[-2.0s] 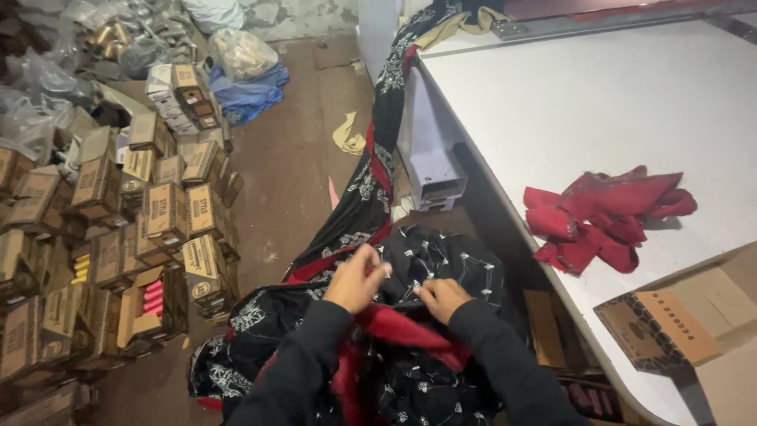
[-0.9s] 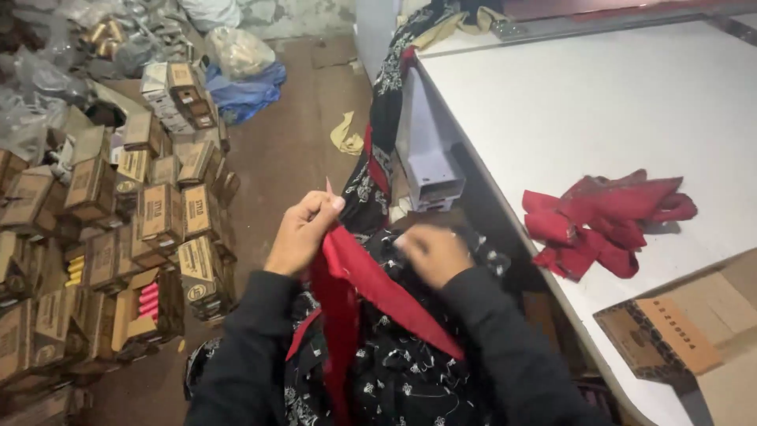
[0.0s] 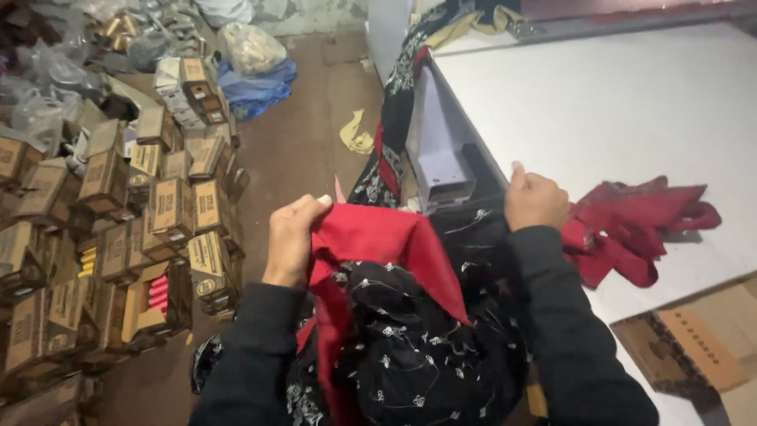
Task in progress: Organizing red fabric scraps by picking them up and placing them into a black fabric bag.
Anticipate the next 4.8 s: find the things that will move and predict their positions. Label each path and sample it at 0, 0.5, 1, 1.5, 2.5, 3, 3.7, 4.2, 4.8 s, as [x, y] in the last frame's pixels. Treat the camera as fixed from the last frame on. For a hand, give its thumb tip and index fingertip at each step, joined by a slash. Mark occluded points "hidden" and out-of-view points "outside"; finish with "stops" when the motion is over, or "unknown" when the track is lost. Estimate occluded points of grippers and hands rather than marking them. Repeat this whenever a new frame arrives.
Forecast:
black embroidered fabric: [408, 325] [397, 343] [392, 341] [389, 316] [401, 332] [390, 337] [397, 342] [385, 344] [386, 353]
long red fabric strip: [373, 237] [403, 329] [390, 297] [384, 234] [413, 326] [395, 279] [403, 333] [407, 308] [388, 308]
left hand: [329, 202]/[318, 228] [409, 315]/[392, 309] [380, 263]/[378, 274] [376, 178]/[355, 202] [415, 296]/[408, 287] [377, 240]/[377, 245] [400, 317]/[375, 309] [401, 281]/[393, 284] [377, 276]/[371, 277]
right hand: [513, 168]/[519, 191] [432, 223]/[446, 244] [406, 283]/[399, 273] [426, 192]/[424, 203] [446, 230]/[432, 229] [453, 210]/[461, 214] [458, 210]/[468, 231] [402, 260]/[424, 273] [421, 284]/[427, 281]

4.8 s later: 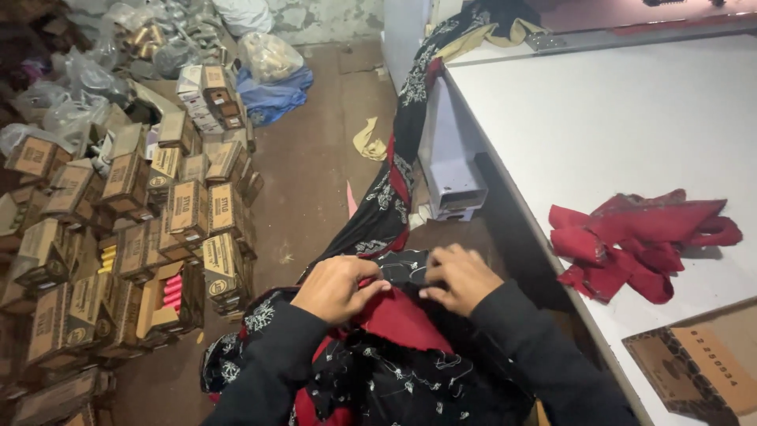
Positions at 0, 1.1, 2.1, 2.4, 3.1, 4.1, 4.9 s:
long red fabric strip: [394, 316] [377, 307] [375, 314] [409, 343] [388, 342] [418, 355] [401, 290]
left hand: [384, 283]/[378, 284] [363, 271]/[360, 271] [350, 258]/[352, 271] [402, 286]/[397, 291] [369, 309]/[339, 327] [410, 322]/[412, 325] [411, 219]/[384, 239]
right hand: [427, 293]/[434, 290] [447, 217]/[441, 230] [396, 285]/[404, 300] [404, 284]/[421, 301] [482, 234]/[484, 244] [408, 310]/[422, 324] [422, 232]/[422, 229]

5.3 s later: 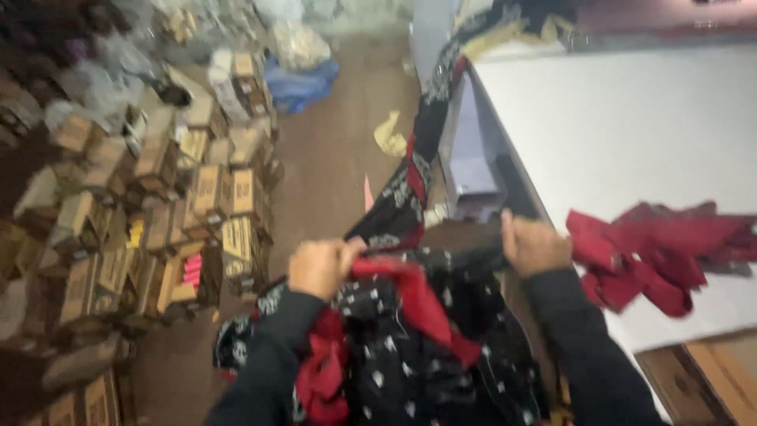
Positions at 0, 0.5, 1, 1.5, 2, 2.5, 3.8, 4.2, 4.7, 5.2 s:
black embroidered fabric: [396, 337] [400, 350] [405, 361] [398, 359] [395, 357] [395, 344] [403, 346] [408, 352] [401, 347] [403, 344]
long red fabric strip: [402, 282] [400, 293] [399, 335] [411, 346] [404, 334] [419, 333] [410, 305] [415, 320] [420, 312] [415, 306]
left hand: [361, 243]/[343, 263] [400, 273]/[398, 270] [396, 282]/[389, 270] [428, 319]/[412, 277] [391, 318]/[385, 312] [413, 310]/[407, 313] [402, 262]/[404, 263] [408, 265]/[431, 228] [416, 243]/[407, 258] [397, 229]/[388, 251]
right hand: [509, 214]/[523, 243] [445, 259]/[446, 249] [458, 284]/[462, 291] [434, 250]/[430, 276] [466, 220]/[469, 229] [438, 321]/[427, 317] [425, 257]/[413, 254] [432, 271]/[421, 254] [431, 245]/[428, 257] [439, 281]/[437, 264]

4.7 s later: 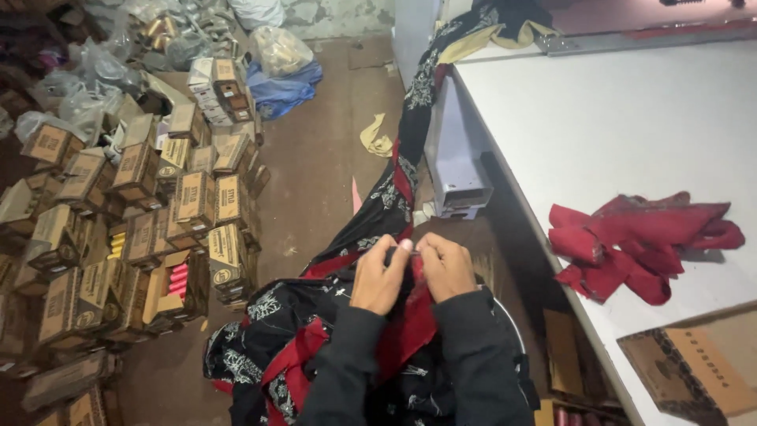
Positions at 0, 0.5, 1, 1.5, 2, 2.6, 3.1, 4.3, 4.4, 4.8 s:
black embroidered fabric: [396, 349] [398, 346] [403, 350] [388, 330] [385, 322] [385, 329] [376, 322] [385, 335] [386, 336] [387, 342]
long red fabric strip: [414, 314] [409, 308] [401, 303] [408, 333] [447, 322] [444, 322] [448, 309] [426, 344] [427, 345] [430, 320]
left hand: [407, 245]/[399, 260] [388, 232]/[379, 254] [390, 240]/[384, 263] [393, 244]/[385, 272] [348, 248]/[350, 261] [353, 254]/[352, 262] [318, 250]/[322, 260] [401, 279]/[398, 268] [392, 272]/[396, 266] [397, 267]/[392, 278]
right hand: [422, 246]/[420, 258] [432, 282]/[429, 265] [424, 272]/[429, 267] [430, 263]/[416, 271] [491, 248]/[499, 251] [492, 247]/[497, 251] [521, 249]/[524, 247] [414, 271]/[414, 280] [412, 274]/[413, 279] [421, 264]/[421, 268]

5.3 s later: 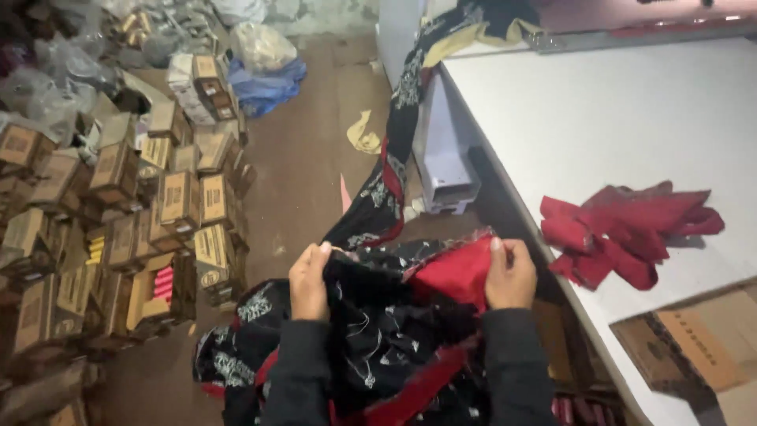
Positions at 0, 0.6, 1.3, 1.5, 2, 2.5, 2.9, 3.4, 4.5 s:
black embroidered fabric: [378, 325] [380, 332] [384, 338] [384, 335] [375, 330] [374, 333] [377, 328] [377, 343] [387, 301]
long red fabric strip: [459, 290] [421, 326] [472, 288] [449, 279] [431, 306] [434, 309] [460, 255] [428, 389] [455, 318]
left hand: [331, 240]/[337, 260] [387, 277]/[374, 282] [387, 276]/[366, 246] [377, 303]/[373, 302] [369, 242]/[378, 248] [328, 249]/[334, 255] [283, 237]/[297, 242] [322, 235]/[331, 258] [366, 188]/[362, 189]
right hand: [497, 242]/[499, 247] [402, 308]/[412, 288] [514, 246]/[509, 252] [477, 223]/[468, 226] [452, 229]/[446, 237] [409, 263]/[416, 273] [467, 221]/[480, 221] [402, 294]/[395, 241] [423, 188]/[436, 216]

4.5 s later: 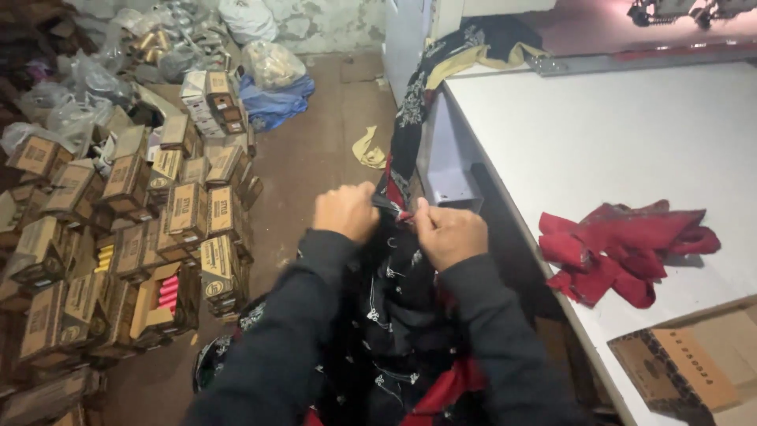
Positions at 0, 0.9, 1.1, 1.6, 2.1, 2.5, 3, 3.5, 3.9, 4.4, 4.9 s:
black embroidered fabric: [384, 314] [371, 330] [364, 324] [387, 327] [370, 322] [359, 316] [375, 340] [385, 332] [379, 323] [391, 328] [377, 338]
long red fabric strip: [450, 331] [400, 300] [426, 317] [437, 310] [445, 304] [434, 354] [417, 343] [418, 315] [438, 294] [470, 319] [494, 319]
left hand: [366, 203]/[362, 204] [343, 219]/[344, 214] [333, 243]/[325, 223] [375, 246]/[382, 238] [305, 247]/[313, 243] [318, 260]/[336, 251] [393, 319]/[396, 305] [381, 270]/[384, 260] [376, 243]/[382, 241] [357, 258]/[378, 241] [290, 256]/[301, 249]
right hand: [420, 204]/[432, 231] [388, 284]/[398, 270] [414, 261]/[414, 252] [416, 242]/[435, 256] [479, 262]/[489, 266] [376, 313]/[387, 287] [407, 288]/[400, 278] [415, 278]/[430, 284] [408, 269]/[408, 249] [448, 268]/[455, 281] [544, 230]/[532, 252]

